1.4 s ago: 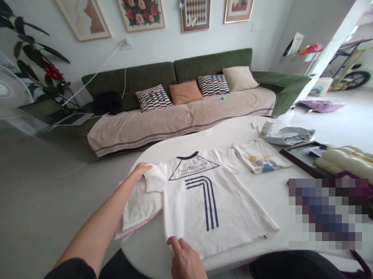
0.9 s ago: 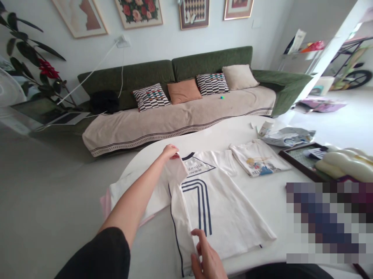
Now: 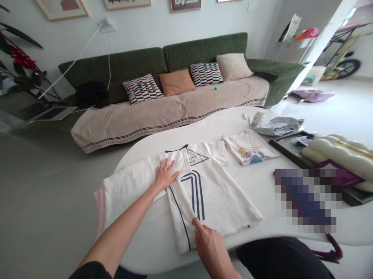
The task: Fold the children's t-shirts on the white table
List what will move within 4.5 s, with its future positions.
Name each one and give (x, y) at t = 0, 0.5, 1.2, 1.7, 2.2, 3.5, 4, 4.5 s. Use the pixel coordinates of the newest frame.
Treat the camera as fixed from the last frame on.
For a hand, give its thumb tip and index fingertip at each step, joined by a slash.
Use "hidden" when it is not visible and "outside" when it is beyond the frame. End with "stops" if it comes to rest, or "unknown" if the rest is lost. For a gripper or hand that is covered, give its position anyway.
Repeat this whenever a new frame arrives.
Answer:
white number 7 jersey with navy trim: (205, 192) (204, 191) (208, 189) (195, 198) (193, 195) (190, 199) (191, 198) (204, 246)
left hand: (179, 173)/(174, 162) (193, 176)/(189, 164) (228, 158)/(227, 156) (176, 163)/(176, 164) (173, 159)/(175, 152) (202, 175)/(199, 165) (187, 268)/(199, 240) outside
right hand: (204, 236)/(194, 226) (191, 230)/(186, 211) (250, 208)/(251, 210) (234, 241)/(214, 225) (220, 244)/(205, 225) (206, 225)/(198, 206) (235, 256)/(220, 232) outside

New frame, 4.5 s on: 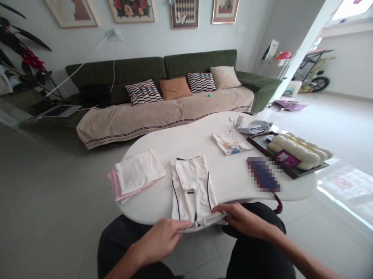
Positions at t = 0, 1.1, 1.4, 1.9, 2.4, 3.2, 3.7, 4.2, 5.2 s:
white number 7 jersey with navy trim: (193, 191) (189, 173) (189, 174) (192, 193) (184, 186) (199, 174) (209, 152) (233, 138) (232, 141)
left hand: (178, 234)/(194, 225) (190, 174)/(190, 163) (190, 176)/(188, 165) (177, 189)/(183, 183) (180, 209)/(196, 214) (184, 179)/(183, 178) (196, 149)/(195, 145) (225, 139)/(220, 133) (152, 182)/(150, 172)
right hand: (228, 216)/(213, 210) (193, 172)/(189, 164) (193, 177)/(188, 168) (187, 221)/(178, 203) (185, 176)/(180, 175) (220, 172)/(219, 176) (220, 151)/(218, 148) (244, 134)/(243, 132) (212, 166)/(210, 162)

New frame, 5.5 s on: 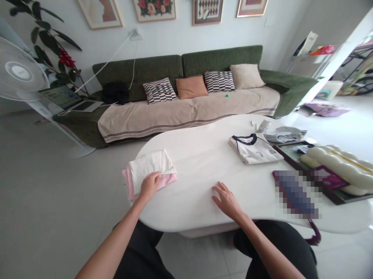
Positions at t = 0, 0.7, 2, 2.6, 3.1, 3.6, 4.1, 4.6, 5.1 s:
white t-shirt with pink print: (152, 167) (174, 195) (177, 214) (202, 252) (200, 101) (205, 175) (205, 182) (207, 187) (209, 185)
left hand: (160, 175)/(162, 173) (157, 176)/(159, 174) (159, 225)/(163, 215) (100, 234)/(105, 236) (135, 72)/(140, 72) (169, 208)/(182, 205) (190, 177)/(192, 171) (194, 172)/(192, 163) (194, 172)/(192, 162)
right hand: (215, 196)/(213, 189) (197, 187)/(192, 181) (211, 203)/(203, 200) unknown

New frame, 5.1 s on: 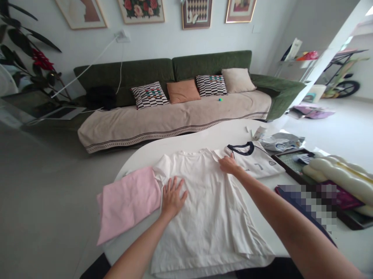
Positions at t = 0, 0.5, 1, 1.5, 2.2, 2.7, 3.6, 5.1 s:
white t-shirt with pink print: (204, 208) (207, 207) (208, 202) (208, 200) (204, 204) (205, 206) (207, 210) (206, 210)
left hand: (186, 193)/(183, 180) (186, 193)/(183, 180) (186, 193)/(183, 180) (186, 192)/(183, 179) (186, 193)/(182, 180) (174, 199)/(175, 190) (151, 272)/(162, 262) (166, 167)/(165, 162)
right hand: (219, 165)/(220, 164) (238, 155)/(238, 151) (218, 152)/(217, 153) (217, 150)/(216, 151) (207, 217)/(204, 199) (276, 240)/(268, 229) (296, 241)/(289, 234) (231, 230)/(230, 211)

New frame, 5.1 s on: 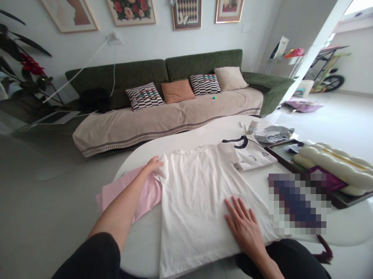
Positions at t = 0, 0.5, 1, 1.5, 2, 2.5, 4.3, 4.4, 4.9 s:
white t-shirt with pink print: (204, 201) (204, 203) (206, 202) (205, 202) (206, 202) (207, 204) (207, 201) (208, 201) (218, 200)
left hand: (164, 164)/(162, 160) (157, 164)/(154, 163) unknown
right hand: (228, 218)/(227, 201) (229, 218)/(227, 200) (159, 278)/(158, 264) outside outside outside outside outside (224, 256)/(222, 248)

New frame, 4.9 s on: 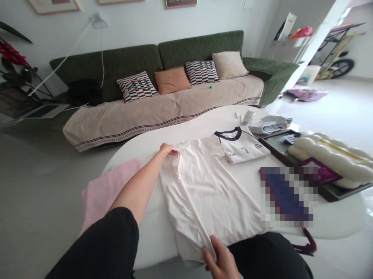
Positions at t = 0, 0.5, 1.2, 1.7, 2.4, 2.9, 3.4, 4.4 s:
white t-shirt with pink print: (205, 194) (209, 196) (195, 179) (189, 180) (188, 183) (190, 188) (195, 187) (192, 189)
left hand: (176, 148)/(176, 149) (177, 162)/(176, 157) (173, 156)/(173, 148) (160, 232)/(164, 227) (157, 239)/(160, 242) (162, 252)/(168, 245) (175, 167)/(171, 159) (160, 145)/(166, 145)
right hand: (205, 250)/(206, 241) (205, 255)/(210, 253) (195, 234)/(186, 222) (195, 227)/(183, 216) (192, 234)/(179, 220) (198, 247)/(184, 233) (198, 252)/(184, 233) (197, 141)/(195, 140)

